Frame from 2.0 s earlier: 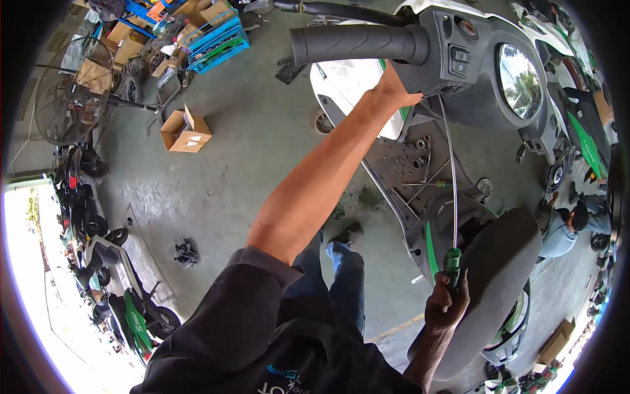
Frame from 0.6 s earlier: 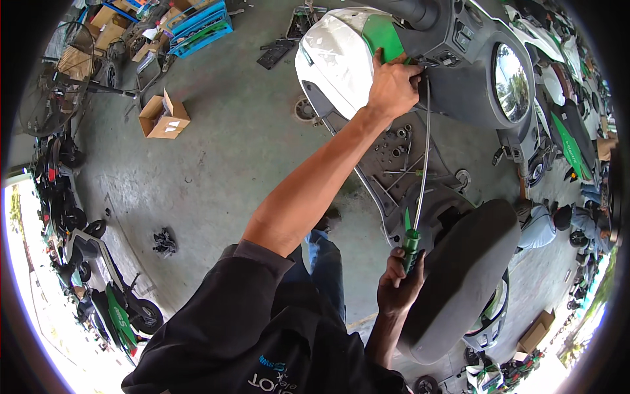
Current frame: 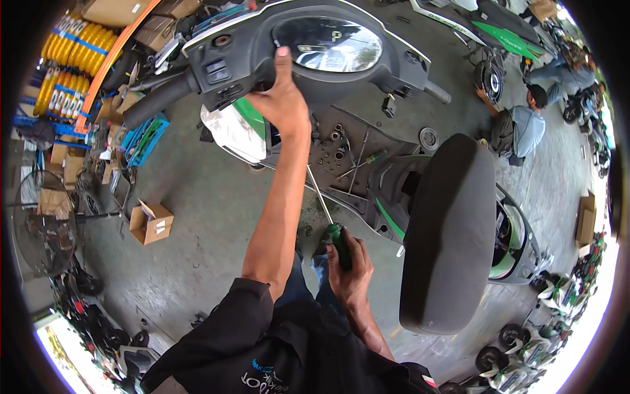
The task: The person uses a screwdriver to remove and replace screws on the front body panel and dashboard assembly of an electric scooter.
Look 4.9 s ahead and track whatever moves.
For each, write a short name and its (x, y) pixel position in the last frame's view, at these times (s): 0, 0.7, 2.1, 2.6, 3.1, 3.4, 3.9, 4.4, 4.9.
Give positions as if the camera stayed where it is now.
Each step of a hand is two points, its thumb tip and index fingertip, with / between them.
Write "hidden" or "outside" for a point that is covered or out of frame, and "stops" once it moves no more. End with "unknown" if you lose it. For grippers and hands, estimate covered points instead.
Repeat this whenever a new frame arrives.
long green-handled screwdriver: (328, 217) (319, 200) (404, 229) (324, 88) (331, 98) (399, 191) (233, 118) (182, 100) (186, 102)
left hand: (289, 50)/(250, 56) (276, 59)/(253, 56) (245, 195)/(252, 157) (296, 21)/(295, 45) (315, 34)/(308, 60) (277, 21)/(296, 34) (167, 119)/(171, 122) (181, 90)/(186, 98) (186, 98)/(188, 100)
right hand: (335, 246)/(350, 228) (333, 236)/(338, 226) (355, 248)/(363, 248) (276, 100)/(295, 88) (301, 109)/(290, 116) (356, 178)/(366, 176) (222, 215)/(221, 225) (181, 109)/(187, 114) (225, 94)/(232, 92)

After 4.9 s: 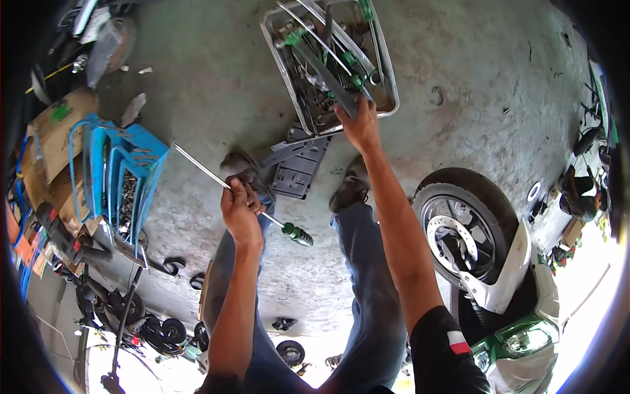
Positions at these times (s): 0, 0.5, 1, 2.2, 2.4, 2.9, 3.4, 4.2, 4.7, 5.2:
long green-handled screwdriver: (248, 201) (240, 173) (230, 169) (202, 172) (197, 175) (202, 173) (209, 174) (320, 353) outside outside
thinner screwdriver with green and black grip: (330, 51) (313, 59) (308, 67) (308, 67) (308, 67) (308, 67) (308, 67) hidden hidden hidden
left hand: (234, 176)/(245, 183) (250, 159)/(266, 169) (235, 151)/(251, 159) (191, 148)/(211, 150) (190, 150)/(208, 152) (195, 148)/(213, 150) (203, 150)/(221, 153) (324, 364)/(320, 361) outside outside
right hand: (336, 109)/(351, 101) (339, 102)/(341, 101) (350, 116)/(352, 111) (340, 110)/(346, 107) (338, 110)/(342, 105) (362, 115)/(363, 111) (339, 116)/(345, 112) (326, 337)/(317, 318) outside outside

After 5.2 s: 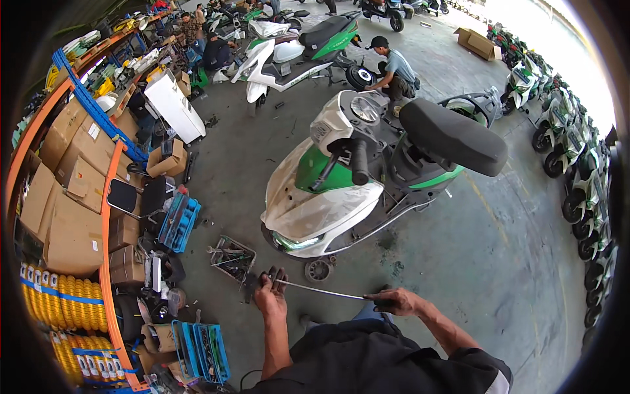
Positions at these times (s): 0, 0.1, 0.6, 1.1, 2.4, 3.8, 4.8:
long green-handled screwdriver: (333, 294) (364, 283) (432, 230) (420, 195) (417, 178) (447, 137) (421, 157)
left hand: (264, 278)/(265, 274) (296, 263)/(297, 259) (378, 192)/(376, 192) (382, 167)/(380, 163) (295, 167)/(284, 158) (290, 180)/(281, 176) (294, 158)/(295, 152)
right hand: (378, 311)/(366, 296) (404, 303)/(394, 288) (461, 260)/(457, 242) (448, 231)/(443, 213) (440, 192)/(427, 177) (467, 154)/(461, 136) (467, 153)/(465, 141)

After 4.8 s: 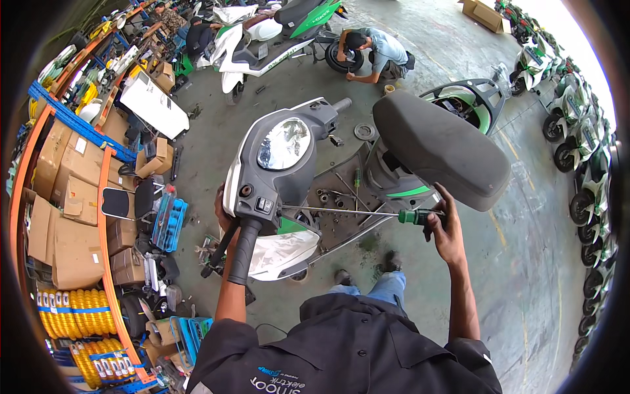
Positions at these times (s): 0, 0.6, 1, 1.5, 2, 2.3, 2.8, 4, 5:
long green-handled screwdriver: (362, 212) (362, 211) (367, 207) (366, 206) (365, 206) (366, 205) (360, 203) (365, 204) (449, 180)
left hand: (224, 199)/(229, 188) (223, 199)/(230, 185) (222, 202)/(226, 188) (227, 198)/(228, 185) (232, 195)/(227, 183) (235, 196)/(228, 184) (247, 205)/(234, 191) (262, 209)/(236, 194) (279, 190)/(241, 176)
right hand: (432, 212)/(438, 185) (430, 209)/(443, 180) (430, 206)/(439, 177) (430, 203)/(439, 177) (428, 203)/(439, 175) (430, 199)/(437, 177) (423, 198)/(428, 175) (428, 200)/(434, 171) (456, 190)/(463, 165)

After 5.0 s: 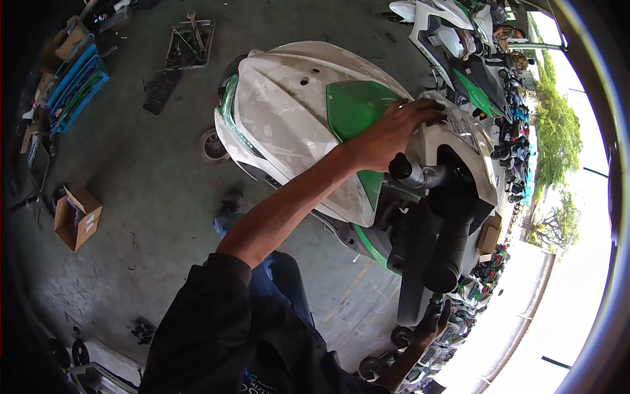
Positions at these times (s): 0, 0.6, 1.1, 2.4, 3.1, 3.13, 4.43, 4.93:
long green-handled screwdriver: (436, 298) hidden hidden (422, 282) (398, 279) (395, 278) (425, 293) (424, 293)
left hand: (424, 167)/(441, 115) (423, 163)/(438, 112) (420, 164)/(437, 111) (423, 175)/(421, 107) (357, 103)/(353, 96) (360, 102)/(355, 96) (348, 81)/(348, 88) (354, 92)/(354, 98)
right hand: (441, 313)/(444, 301) (426, 317)/(438, 307) (421, 315)/(434, 307) (426, 320)/(431, 306) (381, 317)/(400, 306) (377, 318)/(395, 305) (402, 320)/(413, 301) (410, 318)/(408, 299)

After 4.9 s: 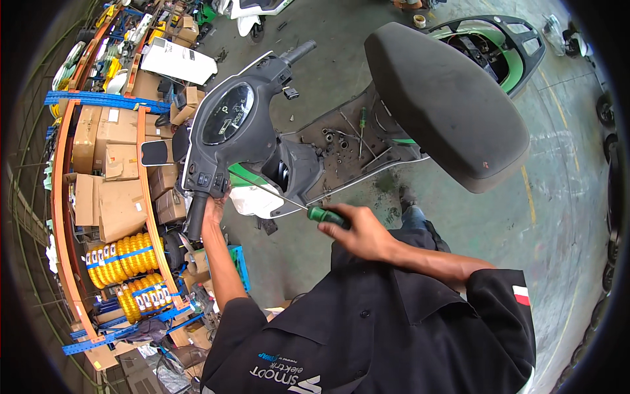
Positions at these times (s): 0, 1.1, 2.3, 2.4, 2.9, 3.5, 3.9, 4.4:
left hand: (210, 181)/(218, 176) (208, 183)/(216, 176) (209, 189)/(214, 179) (207, 189)/(212, 178) (211, 204)/(206, 201) (218, 189)/(211, 189) stops
right hand: (322, 225)/(324, 206) (317, 236)/(317, 208) (315, 230)/(320, 209) (317, 229)/(319, 204) (322, 234)/(316, 206) (313, 223)/(318, 219) (318, 233)/(317, 205) (307, 222)/(312, 195)

